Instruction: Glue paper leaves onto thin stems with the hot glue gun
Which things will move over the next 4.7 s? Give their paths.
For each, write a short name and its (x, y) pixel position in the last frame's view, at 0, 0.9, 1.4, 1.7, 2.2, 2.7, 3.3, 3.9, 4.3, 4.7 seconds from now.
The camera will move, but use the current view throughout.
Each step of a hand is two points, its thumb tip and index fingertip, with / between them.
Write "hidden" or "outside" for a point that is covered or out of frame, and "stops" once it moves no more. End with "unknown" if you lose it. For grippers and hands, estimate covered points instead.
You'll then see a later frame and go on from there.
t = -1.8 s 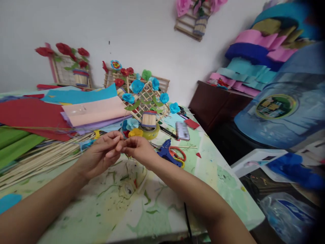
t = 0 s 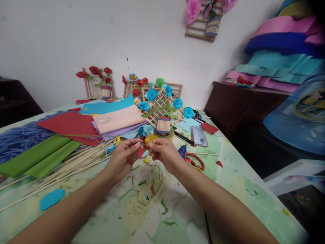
thin green wire stem: (144, 143) (128, 141) (130, 142) (137, 142) (167, 136) (156, 146) (155, 149) (154, 150) (155, 147) (155, 147)
left hand: (142, 144)/(142, 141) (131, 137)/(127, 138) (129, 138)/(128, 139) (133, 140)/(131, 142) (139, 143)/(145, 143) (146, 149)/(147, 151) (147, 150)/(148, 151) (147, 149)/(148, 151) (151, 150)/(152, 150) (154, 152)/(155, 151)
right hand: (148, 144)/(149, 148) (143, 153)/(146, 157) (148, 150)/(143, 149) (145, 148)/(142, 146) (164, 130)/(165, 124) (154, 144)/(154, 143) (153, 146)/(150, 142) (151, 142)/(151, 142) (152, 137)/(154, 146) (153, 136)/(154, 145)

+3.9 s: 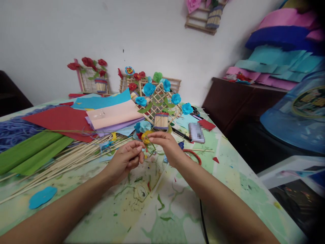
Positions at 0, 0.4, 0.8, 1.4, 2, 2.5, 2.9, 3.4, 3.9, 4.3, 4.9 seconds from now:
thin green wire stem: (151, 146) (152, 144) (152, 144) (151, 144) (163, 131) (167, 134) (162, 132) (163, 132) (162, 130) (162, 129) (161, 132)
left hand: (144, 146)/(145, 147) (148, 147)/(149, 147) (151, 148)/(152, 148) (148, 146)/(148, 147) (168, 117)/(166, 121) (173, 126)/(172, 128) (168, 122)/(164, 125) (166, 120)/(162, 124) (164, 117)/(159, 119) (163, 117)/(157, 121) (160, 121)/(154, 123)
right hand: (147, 139)/(148, 138) (149, 133)/(151, 142) (150, 132)/(151, 142) (151, 137)/(150, 141) (163, 135)/(164, 141) (163, 137)/(164, 141) (163, 131)/(164, 135) (167, 131)/(161, 133) (166, 130)/(163, 134) (166, 130)/(164, 134) (163, 131)/(161, 135)

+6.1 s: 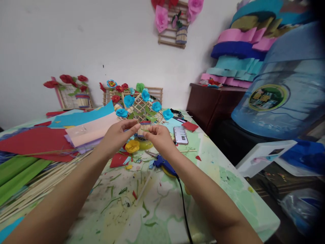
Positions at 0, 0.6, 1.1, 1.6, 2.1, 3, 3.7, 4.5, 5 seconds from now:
left hand: (141, 124)/(140, 122) (141, 127)/(141, 127) (142, 127)/(142, 127) (141, 129)/(138, 132) (141, 131)/(137, 134) (139, 132)/(133, 136) (139, 128)/(133, 136) (143, 133)/(141, 136) (142, 132)/(140, 135)
right hand: (143, 132)/(145, 138) (142, 131)/(144, 136) (140, 132)/(143, 137) (140, 135)/(142, 138) (142, 136)/(143, 140) (142, 136)/(144, 144) (140, 139)/(138, 144) (148, 131)/(150, 140) (147, 133)/(148, 138)

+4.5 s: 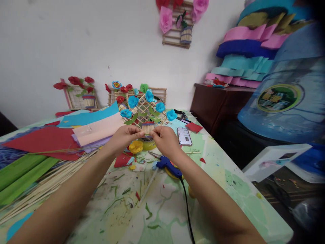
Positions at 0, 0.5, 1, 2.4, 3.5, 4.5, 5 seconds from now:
thin green wire stem: (149, 136) (147, 134) (143, 136) (144, 135) (146, 134) (143, 135) (142, 133)
left hand: (147, 134)/(144, 137) (145, 133)/(143, 136) (139, 132)/(136, 137) (146, 129)/(142, 136) (146, 130)/(144, 130) (144, 128)/(140, 133) (138, 122)/(140, 124)
right hand: (152, 132)/(154, 141) (150, 134)/(152, 139) (150, 139)/(148, 142) (144, 136)/(146, 142) (145, 133)/(147, 139) (143, 136)/(143, 142) (144, 137)/(145, 142)

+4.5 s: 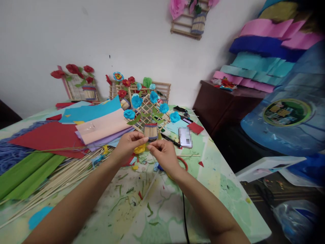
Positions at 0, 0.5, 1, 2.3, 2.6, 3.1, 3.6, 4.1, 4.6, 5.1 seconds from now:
left hand: (150, 138)/(145, 141) (144, 132)/(145, 132) (140, 130)/(137, 129) (128, 124)/(125, 126) (110, 117)/(107, 125) (147, 139)/(151, 138) (149, 140)/(145, 143) (147, 137)/(144, 140) (149, 140)/(145, 143) (153, 144)/(150, 145)
right hand: (148, 146)/(147, 150) (149, 146)/(149, 151) (149, 148)/(148, 154) (154, 147)/(156, 151) (154, 146)/(155, 151) (152, 146)/(154, 151) (149, 147)/(148, 152) (153, 143)/(151, 151) (148, 147)/(149, 151) (149, 146)/(152, 151)

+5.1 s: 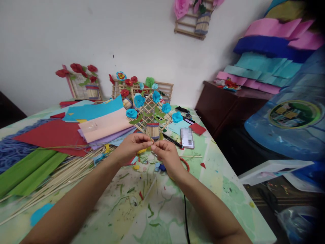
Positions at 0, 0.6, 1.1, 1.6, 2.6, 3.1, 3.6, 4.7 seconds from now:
thin green wire stem: (153, 145) (150, 144) (152, 145) (145, 162) (146, 167) (145, 167) (143, 170) (143, 167)
left hand: (155, 143)/(152, 145) (152, 138)/(148, 141) (154, 142)/(153, 143) (139, 146)/(138, 148) (143, 160)/(143, 163) (145, 164)/(146, 165) (145, 166)/(145, 169) (144, 165)/(144, 168)
right hand: (151, 146)/(154, 151) (150, 147)/(153, 152) (151, 146)/(154, 151) (152, 168)/(149, 173) (150, 165)/(146, 167) (148, 167)/(148, 155) (145, 170)/(149, 155) (190, 131)/(187, 136)

